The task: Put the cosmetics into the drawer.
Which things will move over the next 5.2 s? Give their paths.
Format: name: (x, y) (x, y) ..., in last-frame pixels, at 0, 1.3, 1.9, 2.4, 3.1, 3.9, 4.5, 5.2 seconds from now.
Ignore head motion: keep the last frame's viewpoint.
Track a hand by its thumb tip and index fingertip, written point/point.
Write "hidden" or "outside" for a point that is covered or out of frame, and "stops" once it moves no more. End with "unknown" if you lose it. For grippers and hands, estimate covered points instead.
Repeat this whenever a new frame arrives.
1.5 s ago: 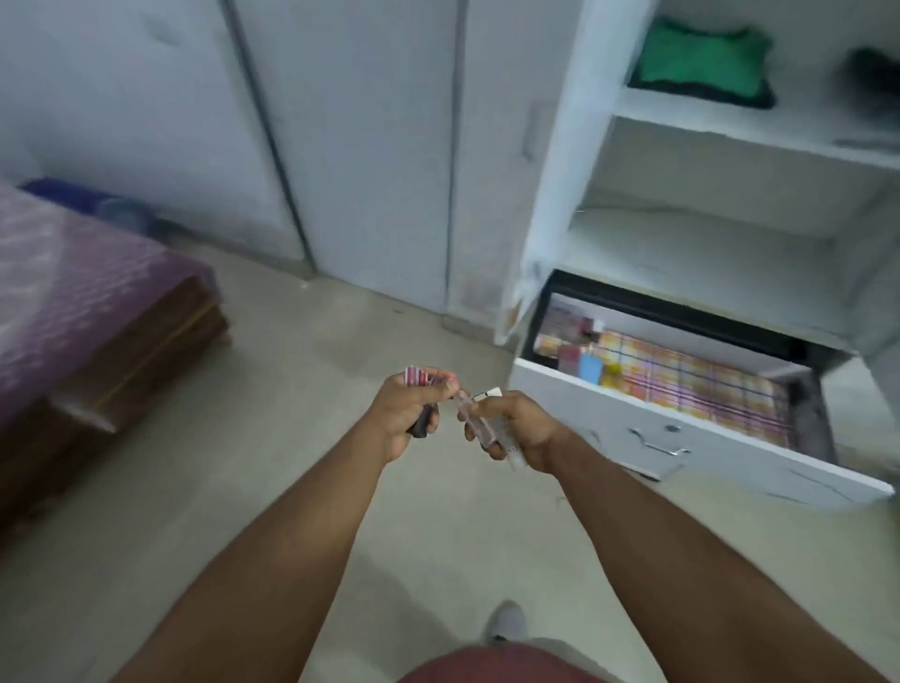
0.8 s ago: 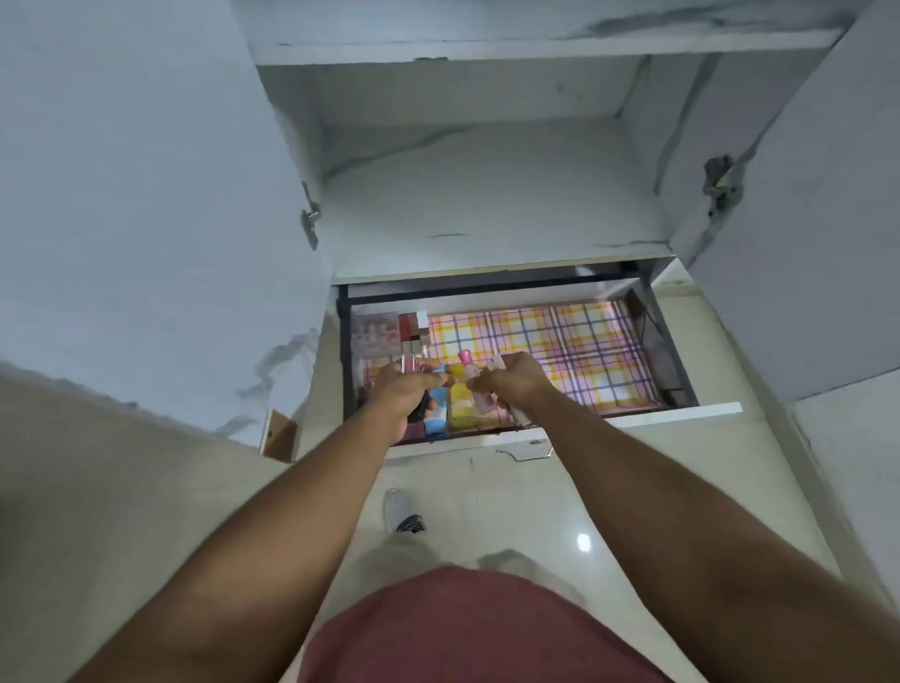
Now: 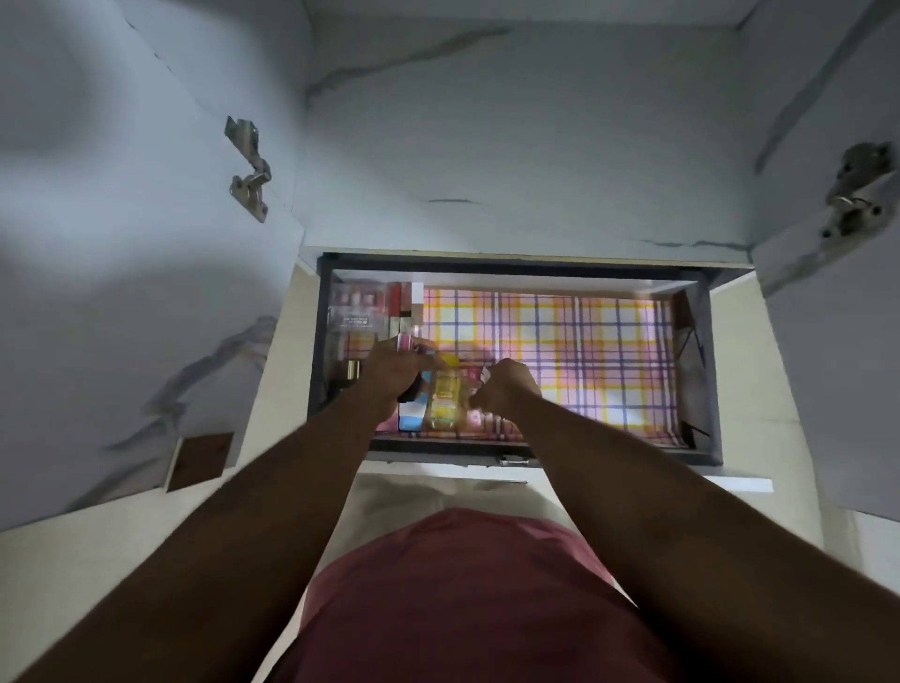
bunch of black-capped lip glosses: (406, 363) (427, 364) (420, 337) (409, 350) (438, 335) (471, 316) (490, 316) (481, 315)
white cream tube: (487, 380) (490, 398) stops
left hand: (441, 364)/(434, 360) (457, 360)/(451, 358) (431, 324)/(441, 313) (413, 320)/(418, 328) (442, 311)/(446, 311) (467, 312)/(468, 310) (479, 317)/(480, 301) (486, 326)/(483, 307)
right hand: (469, 404)/(486, 396) (489, 410)/(499, 403) (454, 335)/(453, 329) (454, 324)/(467, 330) (455, 324)/(452, 321) (487, 313)/(492, 320) (499, 308)/(505, 309) (490, 320)/(489, 304)

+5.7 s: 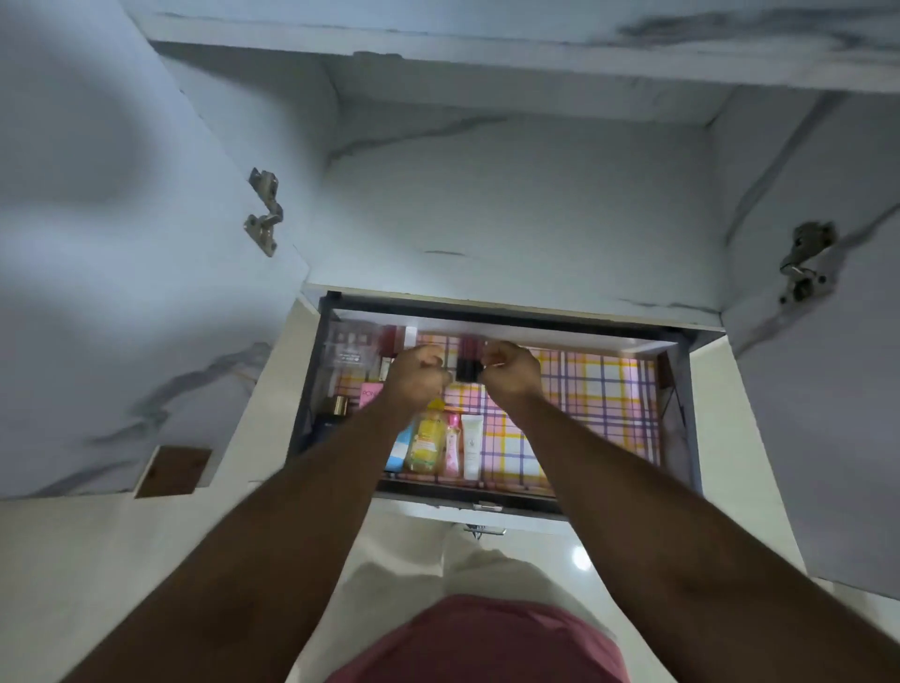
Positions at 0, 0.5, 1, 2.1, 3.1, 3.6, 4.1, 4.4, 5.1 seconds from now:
left hand: (448, 383)/(449, 360) (116, 676)/(126, 641) outside outside outside outside outside outside outside
right hand: (486, 377)/(478, 364) (140, 628)/(132, 642) outside outside outside outside outside outside outside

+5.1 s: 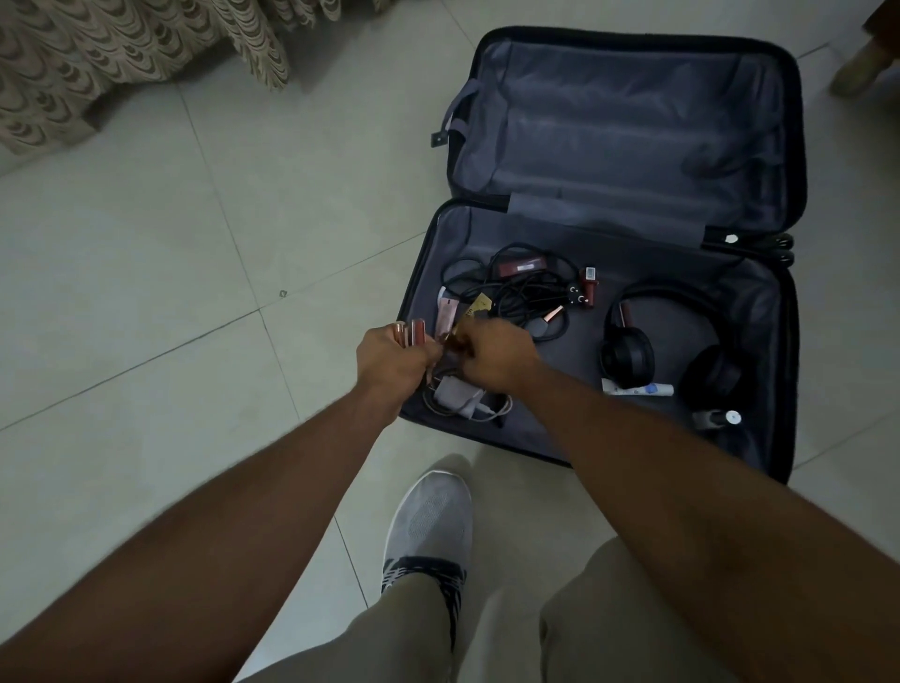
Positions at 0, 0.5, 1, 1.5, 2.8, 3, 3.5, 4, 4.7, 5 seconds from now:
blue nail polish with copper cap: (399, 334) (424, 323) hidden hidden (397, 320) (409, 312) hidden hidden hidden hidden
red lip gloss with black cap: (418, 335) (442, 322) (474, 327) (473, 336) (414, 320) (430, 313) hidden hidden hidden hidden
brown nail polish with copper cap: (546, 320) (523, 315) (554, 318) (549, 326) (488, 311) (548, 303) hidden hidden hidden hidden
mauve nail polish with copper cap: (453, 338) hidden hidden hidden (505, 312) (568, 312) hidden hidden hidden hidden
black rectangular lipstick case: hidden hidden hidden hidden (498, 345) (531, 341) hidden hidden hidden hidden
left hand: (439, 352)/(433, 349) (480, 349)/(455, 345) (492, 364)/(490, 349) (491, 372)/(488, 358) (438, 344)/(435, 336) (459, 348)/(456, 332) unknown
right hand: (463, 358)/(463, 347) (509, 308)/(522, 331) (538, 323)/(551, 328) (536, 334)/(550, 339) (463, 338)/(479, 336) (502, 315)/(527, 333) unknown

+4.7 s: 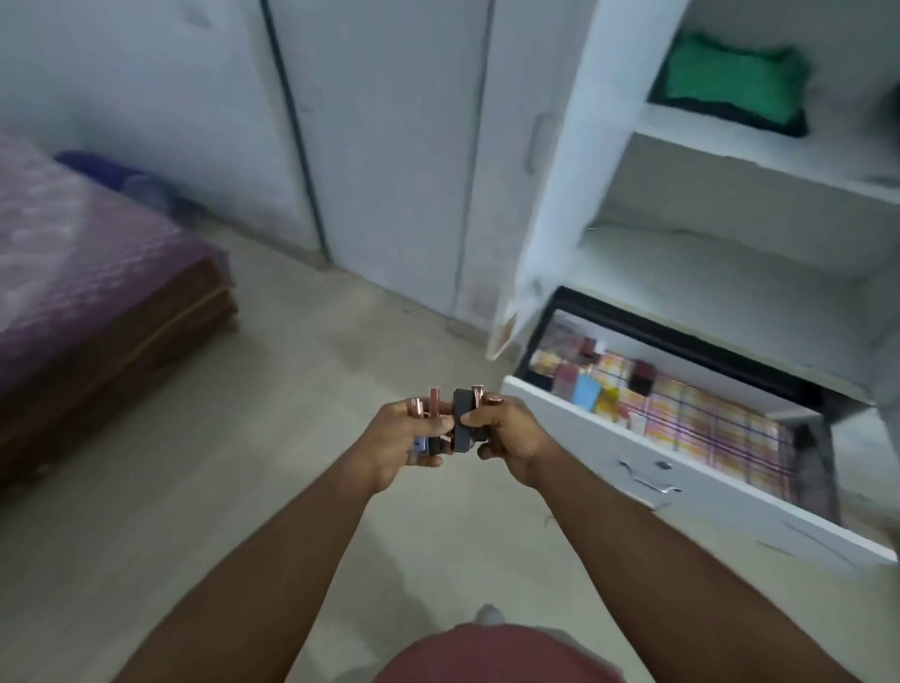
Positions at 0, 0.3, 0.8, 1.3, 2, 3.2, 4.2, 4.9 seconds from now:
blue nail polish with copper cap: (419, 427) (567, 373) (621, 335) (638, 322) (627, 348) (654, 362) (594, 343) (670, 362)
red lip gloss with black cap: (435, 420) (580, 371) (626, 330) (657, 341) (661, 378) stops
brown nail polish with copper cap: (478, 399) (640, 354) (685, 340) (699, 331) (692, 378) (717, 384) (643, 335) (719, 372)
mauve nail polish with copper cap: (492, 401) (644, 366) (689, 361) (695, 348) hidden hidden hidden (717, 389)
black rectangular lipstick case: (463, 420) (597, 373) (633, 335) (649, 322) (631, 358) (687, 400) (608, 353) (610, 354)
left hand: (452, 427)/(451, 415) (600, 380)/(589, 375) (648, 336)/(640, 340) (666, 326)/(662, 323) (645, 357)/(639, 360) (674, 379)/(668, 373) (611, 357)/(608, 357) (669, 374)/(668, 367)
right hand: (463, 429)/(455, 416) (601, 375)/(610, 370) (651, 358)/(647, 361) (664, 354)/(668, 358) (661, 381)/(663, 399) (693, 397)/(696, 404) (621, 351)/(629, 352) (693, 387)/(701, 395)

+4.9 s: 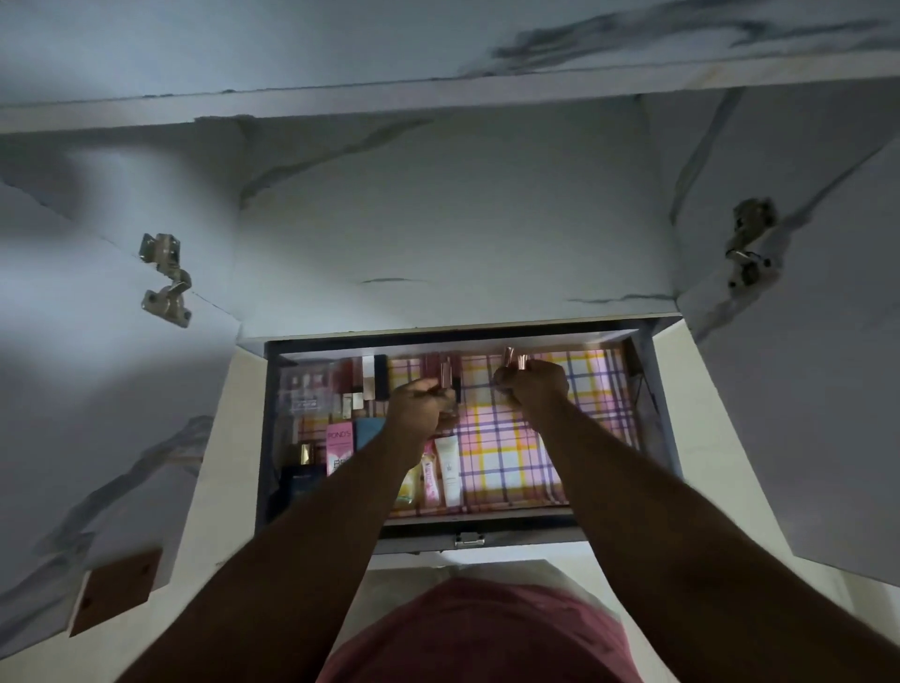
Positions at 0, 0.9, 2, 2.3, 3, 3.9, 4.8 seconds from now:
blue nail polish with copper cap: (446, 377) (444, 383) (476, 361) (474, 358) (485, 369) (483, 370) (484, 376)
brown nail polish with copper cap: (509, 360) (469, 369) (498, 367) stops
mauve nail polish with copper cap: (522, 363) (496, 364) (510, 374) (535, 367) (522, 364) (521, 363) (522, 374)
left hand: (449, 400)/(446, 384) (450, 405)/(448, 395) (501, 398)/(505, 384) (483, 396)/(484, 379) (479, 398)/(484, 376) (483, 418)/(491, 387) (483, 423)/(487, 385)
right hand: (494, 376)/(508, 378) (480, 374)/(487, 369) (508, 392)/(512, 378) (531, 376)/(537, 373) (522, 381)/(520, 364) (512, 382)/(507, 371) (510, 384)/(510, 372)

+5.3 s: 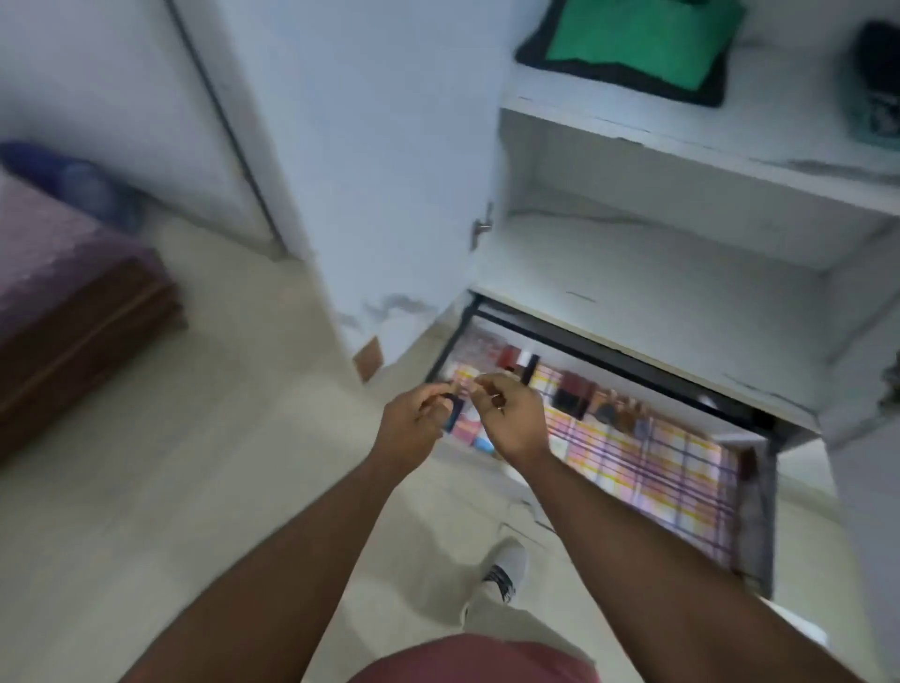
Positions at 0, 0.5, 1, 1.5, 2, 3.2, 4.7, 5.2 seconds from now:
left hand: (446, 403)/(454, 393) outside outside outside outside outside outside outside
right hand: (472, 388)/(471, 389) outside outside outside outside outside outside outside

